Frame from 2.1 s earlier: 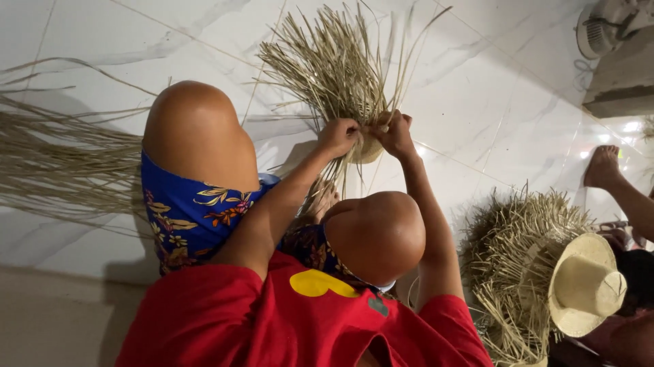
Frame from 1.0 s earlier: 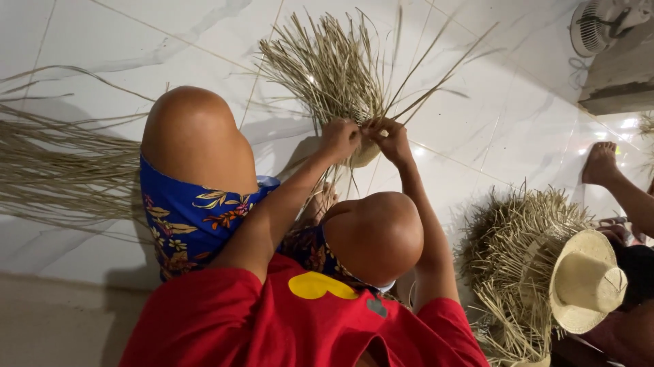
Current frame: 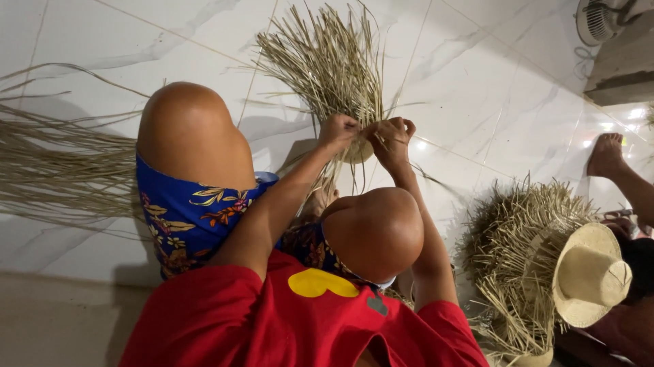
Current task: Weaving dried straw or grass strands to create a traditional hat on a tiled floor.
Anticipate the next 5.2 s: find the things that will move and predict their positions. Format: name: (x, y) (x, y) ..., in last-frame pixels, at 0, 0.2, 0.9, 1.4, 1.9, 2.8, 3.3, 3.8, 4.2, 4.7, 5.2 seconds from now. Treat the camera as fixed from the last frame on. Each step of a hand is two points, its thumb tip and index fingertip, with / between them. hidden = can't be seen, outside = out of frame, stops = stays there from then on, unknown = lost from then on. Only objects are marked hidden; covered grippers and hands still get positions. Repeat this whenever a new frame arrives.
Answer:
left hand: (358, 129)/(357, 127) (361, 131)/(363, 130) (368, 131)/(365, 131) (365, 133)/(358, 140) (360, 133)/(349, 134) (367, 136)/(357, 139) (367, 135)/(355, 139) (361, 131)/(352, 132) (369, 133)/(353, 136) (366, 129)/(352, 139) (374, 113)/(363, 131)
right hand: (366, 133)/(367, 135) (370, 128)/(370, 126) (371, 129)/(377, 125) (369, 134)/(374, 133) (367, 141)/(369, 139) (370, 132)/(378, 130) (372, 130)/(376, 128) (370, 134)/(376, 132) (375, 139)/(375, 132) (362, 137)/(363, 130) (373, 135)/(371, 147)

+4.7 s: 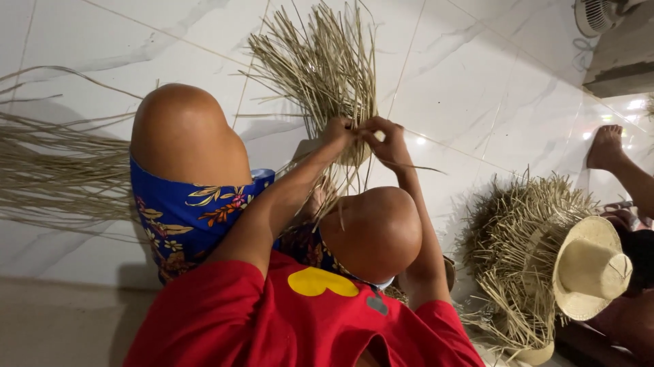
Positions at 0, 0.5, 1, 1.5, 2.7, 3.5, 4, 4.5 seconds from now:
left hand: (362, 127)/(349, 137) (370, 111)/(360, 128) (352, 133)/(349, 131) (347, 128)/(348, 130) (352, 115)/(344, 125) (353, 121)/(354, 122) (358, 125)/(359, 124) (361, 125)/(358, 126)
right hand: (358, 135)/(359, 128) (370, 133)/(368, 145) (371, 135)/(368, 143) (383, 130)/(375, 133) (357, 123)/(368, 125) (358, 126)/(365, 125) (362, 124)/(367, 123) (365, 120)/(371, 120)

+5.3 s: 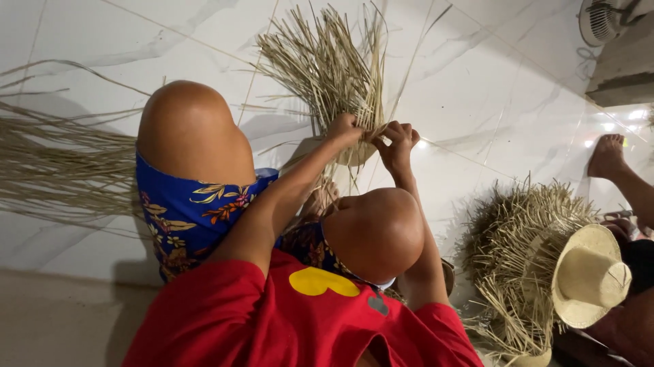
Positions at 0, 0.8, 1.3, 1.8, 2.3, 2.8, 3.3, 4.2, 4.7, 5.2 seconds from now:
partly woven straw hat with long loose strands: (340, 97) (338, 98) (339, 98) (340, 100) (341, 97) (341, 101) (339, 98) (368, 88) stops
left hand: (359, 132)/(355, 134) (363, 134)/(351, 138) (361, 133)/(351, 133) (367, 131)/(356, 136) (372, 128)/(353, 130) (376, 138)/(353, 138) (361, 131)/(353, 134) (369, 128)/(366, 124) (368, 120)/(358, 115) (353, 128)/(351, 125)
right hand: (365, 138)/(373, 137) (371, 135)/(374, 135) (370, 142)/(372, 141) (372, 136)/(377, 135) (354, 167)/(345, 170) (377, 138)/(375, 132) (336, 147)/(338, 142) (376, 135)/(370, 141) stops

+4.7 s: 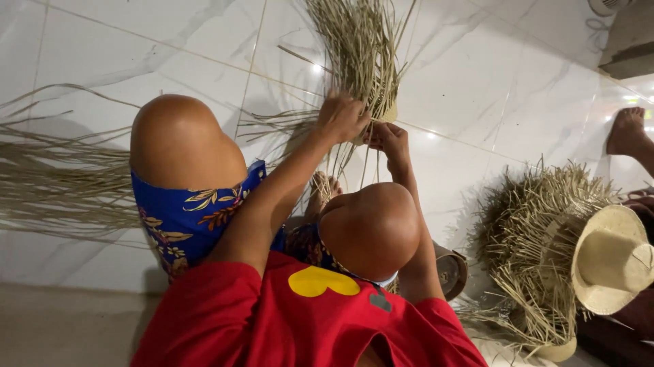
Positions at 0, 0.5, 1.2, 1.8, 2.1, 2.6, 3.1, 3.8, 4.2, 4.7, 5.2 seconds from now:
left hand: (366, 111)/(355, 106) (353, 120)/(351, 117) (353, 118)/(353, 119) (354, 122)/(356, 123) (356, 115)/(354, 114) (358, 123)/(359, 120) (361, 119)/(363, 118) (365, 122)/(365, 123) (366, 125)/(366, 124) (370, 128)/(364, 131) (369, 128)/(360, 132)
right hand: (376, 127)/(373, 131) (376, 128)/(372, 132) (364, 128)/(361, 119) (365, 122)/(366, 123) (365, 122)/(369, 119) (363, 123)/(368, 120) (363, 130)/(363, 131) (365, 134)/(367, 134) (371, 130)/(377, 131) (374, 127)/(381, 130) (377, 130)/(379, 132)

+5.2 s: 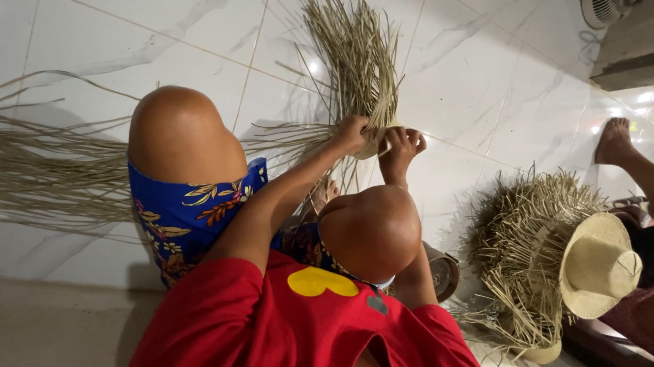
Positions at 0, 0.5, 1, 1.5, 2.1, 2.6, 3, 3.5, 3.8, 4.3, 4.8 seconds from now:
left hand: (370, 131)/(361, 135) (370, 128)/(357, 134) (369, 128)/(358, 133) (372, 130)/(361, 135) (371, 133)/(369, 123) (366, 128)/(348, 128) (374, 124)/(373, 121) (359, 135)/(357, 131) (357, 133)/(357, 131) (356, 125)/(358, 127) (358, 126)/(363, 126)
right hand: (378, 133)/(380, 136) (369, 140)/(372, 142) (371, 141)/(373, 139) (376, 132)/(379, 131) (379, 136)/(381, 132) (348, 146)/(351, 141) (374, 139)/(370, 148) (377, 139)/(374, 144) (379, 139)/(374, 143) (365, 133)/(366, 124) (365, 137)/(372, 136)

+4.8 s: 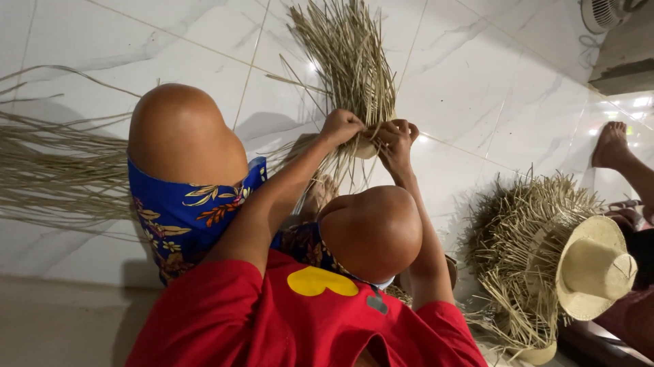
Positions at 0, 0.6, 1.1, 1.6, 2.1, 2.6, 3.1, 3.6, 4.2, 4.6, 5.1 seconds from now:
partly woven straw hat with long loose strands: (358, 92) (358, 93) (358, 94) (357, 93) (358, 95) (358, 95) (361, 97) (362, 99) (364, 98) (367, 97) (370, 99)
left hand: (358, 128)/(362, 128) (362, 128)/(361, 127) (363, 128)/(365, 126) (363, 128)/(364, 129) (365, 129)/(365, 131) (372, 132)/(364, 137) (376, 133)/(369, 138) (375, 137)/(367, 141) (375, 140)/(367, 143) (373, 140)/(370, 143) (387, 142)/(378, 139)
right hand: (365, 139)/(371, 139) (367, 127)/(372, 127) (368, 135)/(373, 139) (369, 136)/(370, 138) (371, 137)/(378, 138) (376, 134)/(381, 132) (378, 134)/(384, 133) (381, 137)/(385, 136) (384, 141)/(386, 140) (378, 145)/(384, 143) (391, 141)/(390, 136)

